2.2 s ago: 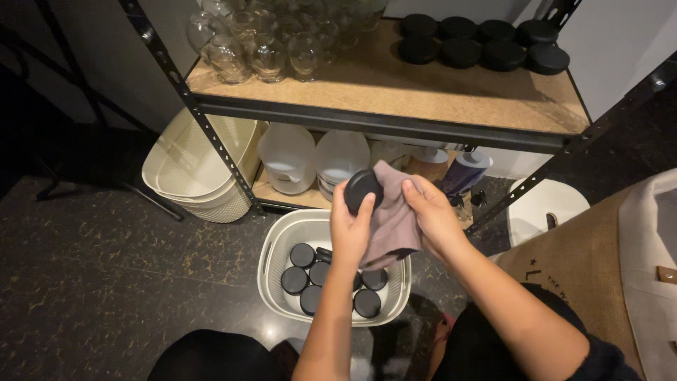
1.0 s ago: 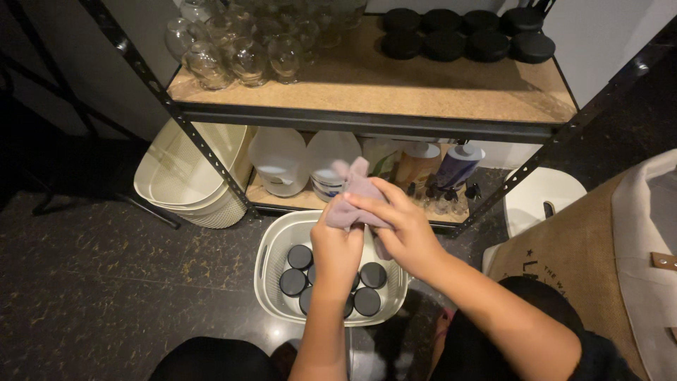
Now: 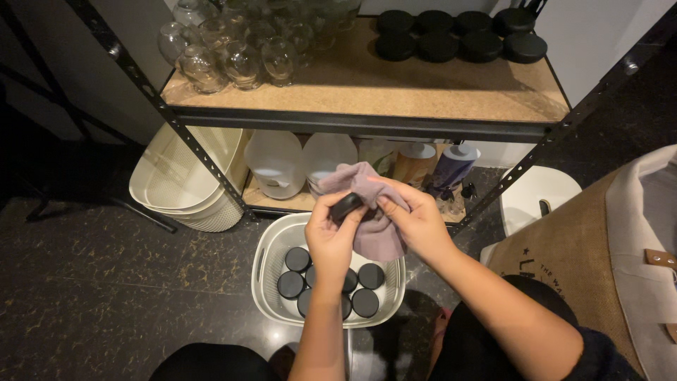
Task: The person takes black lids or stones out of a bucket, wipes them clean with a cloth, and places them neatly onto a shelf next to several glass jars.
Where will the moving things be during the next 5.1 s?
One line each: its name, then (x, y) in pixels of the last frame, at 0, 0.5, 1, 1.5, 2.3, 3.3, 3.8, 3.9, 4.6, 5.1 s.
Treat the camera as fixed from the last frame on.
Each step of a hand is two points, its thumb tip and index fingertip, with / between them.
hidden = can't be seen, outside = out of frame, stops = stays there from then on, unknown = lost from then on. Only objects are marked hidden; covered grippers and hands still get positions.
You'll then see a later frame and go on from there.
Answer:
mauve cloth: (372, 207) (368, 203) (354, 202) (384, 223) (389, 278) hidden hidden hidden hidden (382, 257)
round black stone: (345, 206) (344, 212) (346, 204) (348, 196) (467, 118) (535, 80) (537, 74) (537, 73) (535, 72) (531, 75)
left hand: (365, 208)/(351, 194) (362, 211)/(347, 199) (360, 218)/(352, 203) (340, 196)/(338, 184) (497, 142)/(447, 96) (543, 96)/(526, 83) (538, 89)/(525, 84) (538, 86)/(524, 84) (535, 88)/(519, 77) (362, 205)/(365, 205)
right hand: (376, 200)/(368, 181) (384, 209)/(366, 184) (381, 216)/(353, 197) (382, 195)/(375, 182) (395, 261)/(392, 257) (456, 279)/(456, 278) (451, 284)/(452, 285) (450, 284)/(451, 285) (387, 247)/(392, 251) (397, 251)/(396, 250)

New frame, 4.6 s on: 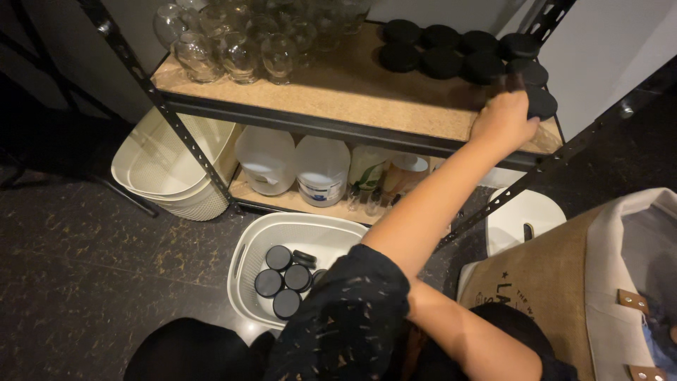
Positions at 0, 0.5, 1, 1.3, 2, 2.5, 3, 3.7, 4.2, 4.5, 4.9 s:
mauve cloth: hidden (364, 273) (358, 278) (361, 281) (368, 257) (371, 203) (309, 244) (294, 237) (280, 242) (292, 233) (286, 236)
round black stone: (304, 260) (304, 260) (300, 255) (298, 252) (293, 246) (322, 199) (329, 265) (310, 263) (272, 240) (305, 261) (275, 242)
left hand: (537, 120)/(523, 107) (350, 218)/(352, 217) (313, 263)/(296, 252) (321, 262)/(299, 247) (309, 240)/(285, 244) (322, 204)/(314, 187) (290, 231)/(333, 230) (266, 232)/(312, 226) (237, 226)/(278, 225) (266, 227)/(307, 225) (250, 225)/(293, 227)
right hand: (370, 261)/(375, 265) (380, 269)/(379, 268) (376, 275)/(367, 270) (378, 279)/(370, 279) (378, 252)/(370, 250) (384, 193)/(381, 185) (328, 251)/(305, 228) (332, 252)/(298, 231) (309, 262)/(282, 255) (321, 255)/(291, 235) (310, 275)/(278, 262)

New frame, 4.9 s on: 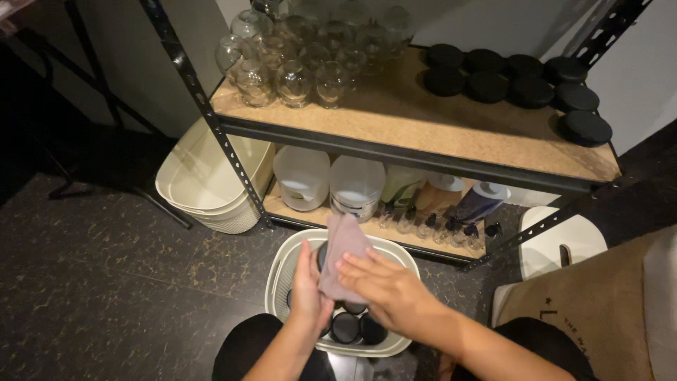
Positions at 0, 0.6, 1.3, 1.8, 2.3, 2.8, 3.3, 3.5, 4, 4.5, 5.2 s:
mauve cloth: (343, 254) (358, 249) (362, 248) (373, 280) (368, 282) (350, 255) (353, 259) (346, 264) (357, 255) (347, 266) (351, 268)
round black stone: (326, 258) hidden hidden (337, 254) (340, 266) (322, 258) (332, 260) (328, 260) (335, 271) (341, 282) (340, 279)
left hand: (305, 242)/(344, 244) (320, 246)/(360, 244) (328, 247)/(365, 250) (319, 243)/(337, 237) (325, 251)/(343, 242) (307, 241)/(341, 244) (326, 246)/(355, 259) (315, 241)/(339, 251) (331, 249)/(350, 260) (327, 249)/(351, 256) (324, 247)/(348, 259)
right hand: (366, 294)/(337, 279) (362, 296)/(335, 278) (368, 295)/(338, 276) (374, 269)/(355, 252) (367, 264)/(353, 254) (376, 292)/(341, 268) (361, 303)/(333, 285) (370, 296)/(338, 280) (365, 300)/(337, 278) (375, 287)/(348, 267) (379, 284)/(349, 263)

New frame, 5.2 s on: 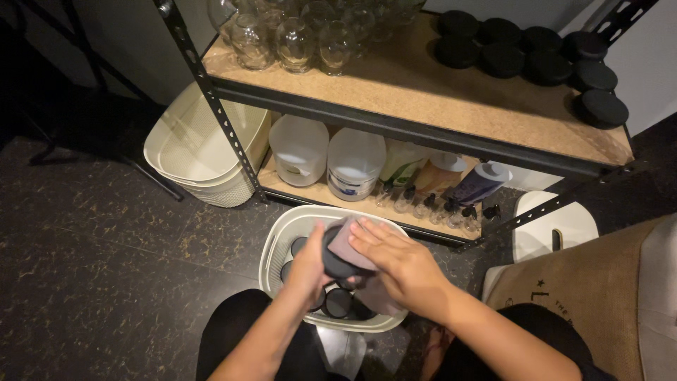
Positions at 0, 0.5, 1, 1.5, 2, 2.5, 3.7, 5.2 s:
mauve cloth: (351, 246) (343, 247) (353, 232) (376, 267) (350, 228) (355, 228) (358, 231) (384, 305)
round black stone: (337, 256) (322, 243) (331, 242) (341, 242) hidden hidden hidden (459, 187)
left hand: (322, 223)/(346, 236) (306, 221)/(333, 229) (326, 227)/(351, 239) (341, 246)/(344, 230) (357, 260)/(354, 241) (341, 256)/(342, 240) (343, 261)/(351, 250) (441, 202)/(466, 187)
right hand: (379, 263)/(349, 240) (369, 283)/(334, 269) (366, 282)/(331, 264) (373, 248)/(360, 222) (368, 263)/(346, 237) (371, 268)/(350, 238) (374, 266)/(353, 241) (350, 277)/(346, 277)

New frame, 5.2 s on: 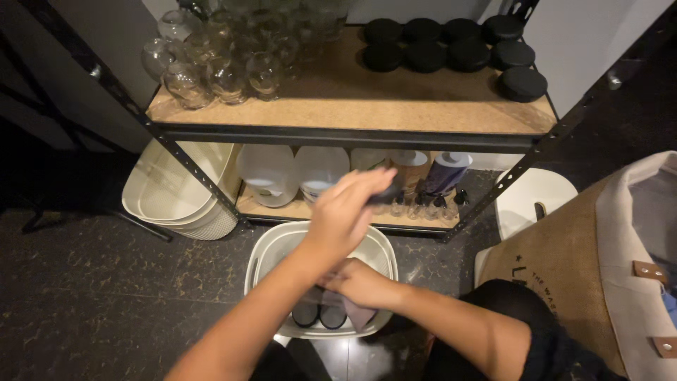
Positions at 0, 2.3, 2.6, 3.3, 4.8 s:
mauve cloth: (358, 309) hidden (336, 278) (367, 254) (358, 240)
round black stone: (383, 185) (474, 81) (478, 87) stops
round black stone: hidden hidden hidden (320, 266) (315, 231)
left hand: (375, 201)/(391, 184) (474, 104)/(450, 49) (462, 113)/(441, 60) (310, 259)/(305, 260) (306, 222)/(317, 220)

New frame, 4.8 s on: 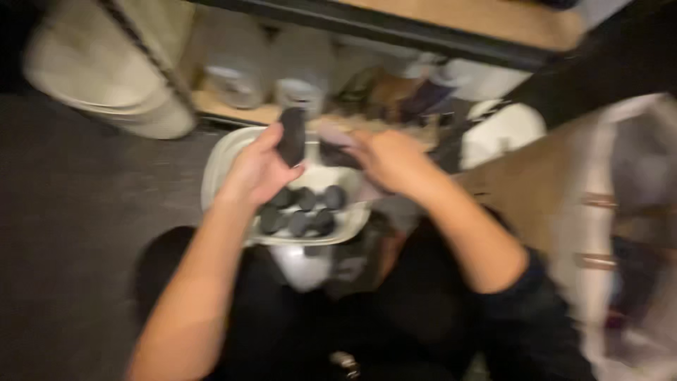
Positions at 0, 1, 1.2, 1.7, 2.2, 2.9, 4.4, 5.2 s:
mauve cloth: (344, 150) (296, 155) (317, 164) (293, 160) (305, 148) (311, 147) (340, 170) (297, 148)
round black stone: (292, 135) (285, 148) (307, 166) (280, 151) (315, 192) (306, 175) (304, 145) (276, 143)
left hand: (282, 124)/(295, 122) (264, 125)/(293, 129) (286, 133)/(318, 143) (263, 133)/(280, 138) (291, 139)/(312, 147) (278, 137)/(308, 145) (285, 122)/(300, 126) (250, 129)/(312, 135)
right hand: (347, 150)/(352, 146) (322, 178)/(292, 158) (326, 160)/(301, 138) (317, 195)/(285, 178) (317, 183)/(293, 157) (320, 175)/(298, 148) (338, 137)/(325, 125) (308, 199)/(279, 170)

